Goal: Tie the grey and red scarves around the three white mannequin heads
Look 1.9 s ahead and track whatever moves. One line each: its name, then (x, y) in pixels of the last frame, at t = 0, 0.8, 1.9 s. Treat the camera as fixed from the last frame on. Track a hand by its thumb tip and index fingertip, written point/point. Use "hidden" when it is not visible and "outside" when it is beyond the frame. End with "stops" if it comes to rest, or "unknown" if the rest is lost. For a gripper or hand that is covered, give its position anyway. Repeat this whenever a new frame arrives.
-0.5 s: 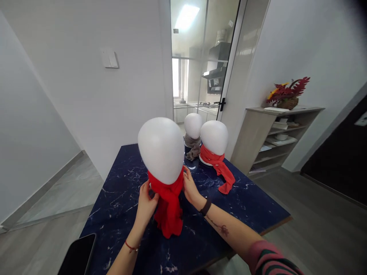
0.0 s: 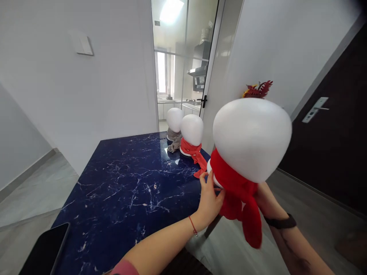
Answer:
white mannequin head with red scarf: (247, 155) (218, 158) (214, 156)
left hand: (222, 191)/(216, 169) (211, 182)/(205, 169) (131, 229)/(137, 221)
right hand: (242, 172)/(239, 168) (227, 171)/(224, 172) (213, 186)/(217, 178)

